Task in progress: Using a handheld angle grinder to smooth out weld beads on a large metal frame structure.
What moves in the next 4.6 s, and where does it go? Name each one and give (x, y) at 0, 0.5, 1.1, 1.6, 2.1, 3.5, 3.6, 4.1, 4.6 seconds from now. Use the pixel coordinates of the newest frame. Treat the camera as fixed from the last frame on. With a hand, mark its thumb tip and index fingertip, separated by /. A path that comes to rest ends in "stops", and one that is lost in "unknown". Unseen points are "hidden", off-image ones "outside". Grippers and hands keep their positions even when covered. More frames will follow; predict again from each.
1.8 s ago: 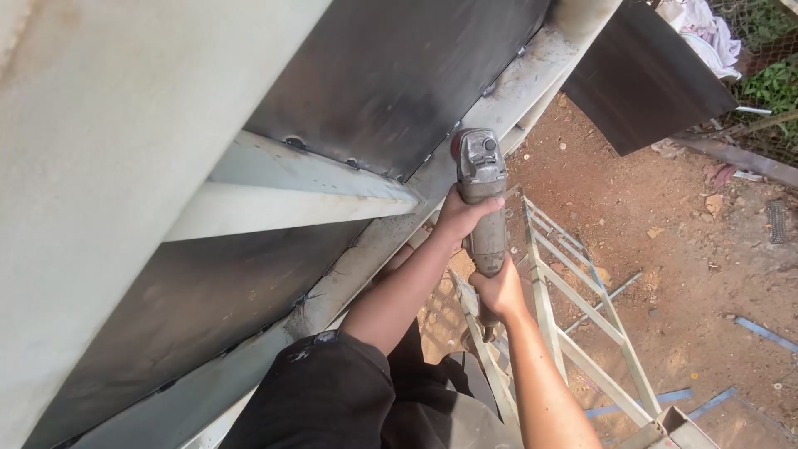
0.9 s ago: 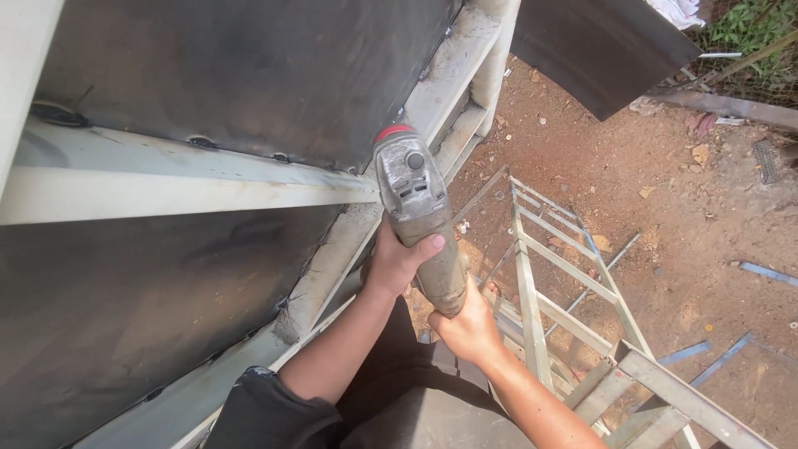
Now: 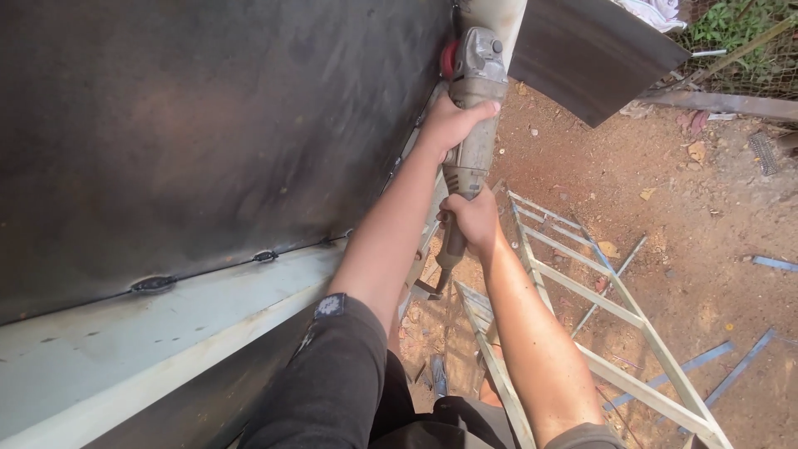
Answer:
angle grinder with red wire cup brush: (473, 125) (474, 117) (453, 141) (427, 178) (420, 187) (405, 254) (410, 259) (404, 253) (398, 260)
left hand: (512, 101)/(470, 89) (511, 104)/(461, 86) (494, 126)/(450, 112) (457, 175)/(414, 151) (444, 186)/(409, 164) (423, 258)/(383, 233) (426, 254)/(396, 240) (423, 271)/(376, 234) (416, 288)/(369, 246)
right hand: (444, 203)/(449, 192) (444, 197)/(444, 196) (441, 234)/(444, 221) (413, 279)/(422, 257) (410, 287)/(416, 269) (422, 338)/(426, 320) (427, 343)/(431, 325) (431, 330)/(432, 311) (425, 329)/(431, 303)

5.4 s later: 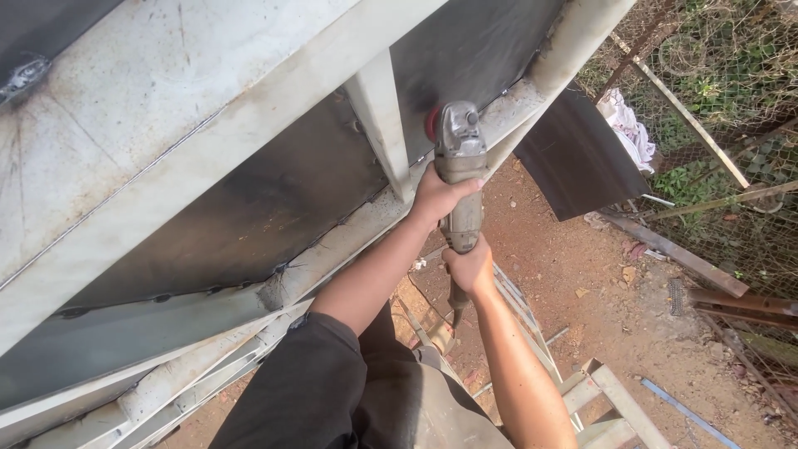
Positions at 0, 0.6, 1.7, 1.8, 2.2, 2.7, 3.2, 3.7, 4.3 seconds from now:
angle grinder with red wire cup brush: (461, 178) (487, 135) (456, 154) (459, 150) (455, 249) (469, 299) (472, 292) (460, 289) (451, 296)
left hand: (489, 182)/(456, 161) (515, 146)/(482, 114) (480, 168)/(441, 128) (481, 164)/(443, 121) (477, 268)/(458, 222) (495, 344)/(465, 279) (505, 344)/(460, 281) (489, 343)/(442, 294) (484, 361)/(425, 292)
right hand: (444, 255)/(455, 243) (452, 220)/(461, 210) (429, 232)/(441, 214) (433, 228)/(442, 212) (422, 325)/(433, 297) (414, 368)/(417, 357) (419, 352)/(426, 336) (421, 352)/(424, 339) (418, 359)/(421, 341)

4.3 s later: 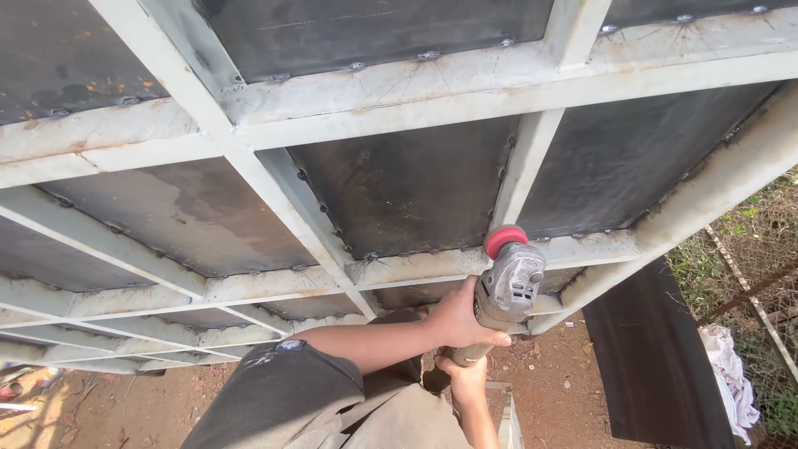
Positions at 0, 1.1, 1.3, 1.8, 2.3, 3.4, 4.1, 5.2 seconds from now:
angle grinder with red wire cup brush: (497, 308) (443, 275) (440, 236) (450, 227) (475, 222) (466, 201) (465, 224) (467, 242)
left hand: (507, 343)/(483, 285) (451, 296)/(442, 256) (447, 251)/(436, 217) (455, 238)/(446, 203) (477, 237)/(467, 200) (487, 199)/(460, 162) (473, 238)/(455, 202) (475, 259)/(453, 229)
right hand: (438, 360)/(449, 347) (412, 325)/(437, 302) (415, 290)/(436, 272) (419, 280)/(434, 265) (431, 271)/(445, 251) (407, 243)/(423, 222) (406, 259)/(422, 237) (406, 278)/(422, 252)

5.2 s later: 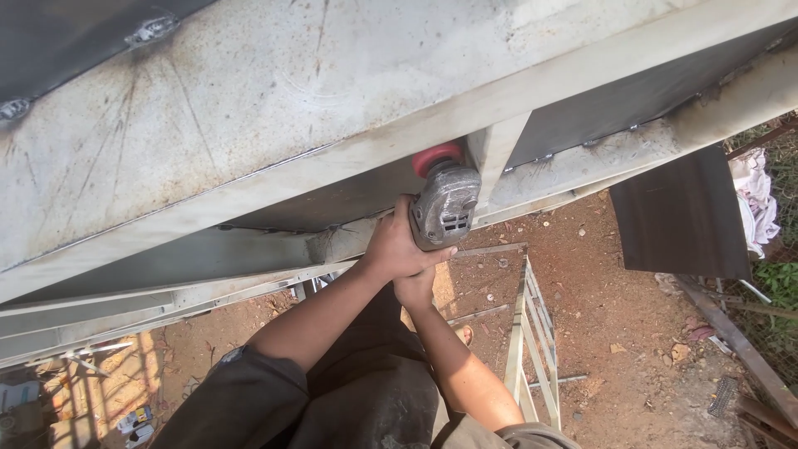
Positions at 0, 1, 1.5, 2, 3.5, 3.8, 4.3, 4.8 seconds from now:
angle grinder with red wire cup brush: (440, 218) (421, 231) (434, 195) (425, 183) (428, 217) (432, 226) (436, 233) (438, 239)
left hand: (451, 253)/(417, 207) (421, 264)/(431, 214) (450, 217)/(433, 165) (441, 198)/(430, 153) (442, 233)/(433, 203) (446, 236)/(441, 211) (446, 236)/(441, 218) (447, 236)/(444, 226)
right hand: (372, 278)/(386, 237) (417, 312)/(442, 289) (420, 278)/(459, 269) (416, 267)/(463, 249) (422, 288)/(452, 279) (428, 293)/(455, 285) (432, 299)/(456, 293) (435, 307)/(454, 301)

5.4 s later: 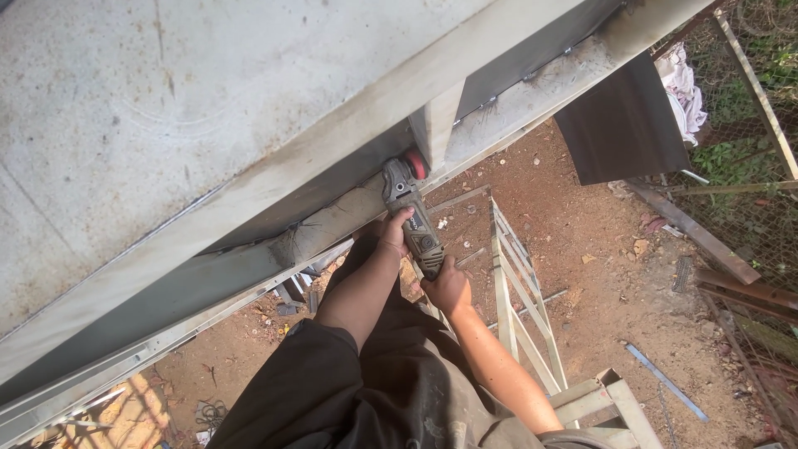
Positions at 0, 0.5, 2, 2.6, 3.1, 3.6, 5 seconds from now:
angle grinder with red wire cup brush: (411, 216) (388, 262) (517, 404) (499, 406) (544, 400) (592, 393) (629, 447)
left hand: (415, 207)/(410, 204) (394, 290)/(391, 246) outside/(516, 382) (460, 443)/(498, 405) unknown
right hand: (425, 283)/(442, 269) (411, 342)/(425, 311) (672, 404)/(653, 427) (591, 417)/(569, 413) outside outside outside

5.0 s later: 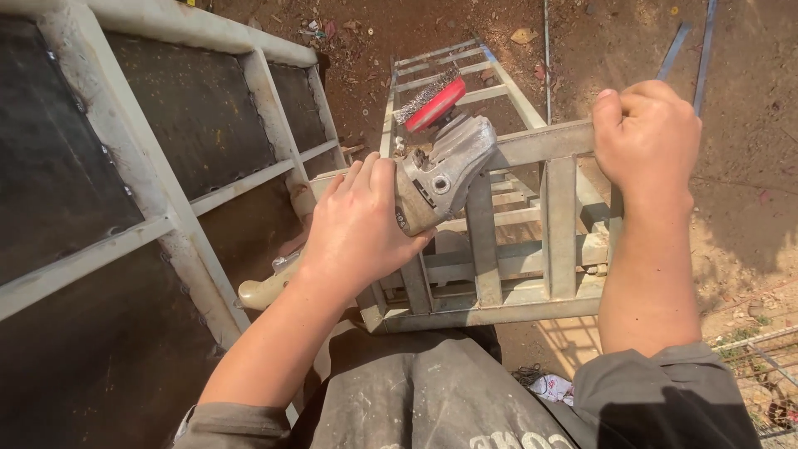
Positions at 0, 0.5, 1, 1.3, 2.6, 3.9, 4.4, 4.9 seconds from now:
angle grinder with red wire cup brush: (399, 200) (402, 213) (391, 199) (380, 178) (410, 193) hidden hidden (193, 327)
left hand: (425, 237)/(387, 187) (433, 256)/(393, 195) (417, 245)/(366, 190) (409, 228)/(352, 166) (445, 221)/(438, 159) unknown
right hand: (609, 93)/(607, 119) (609, 87)/(614, 120) (618, 86)/(599, 126) (620, 83)/(599, 138) unknown

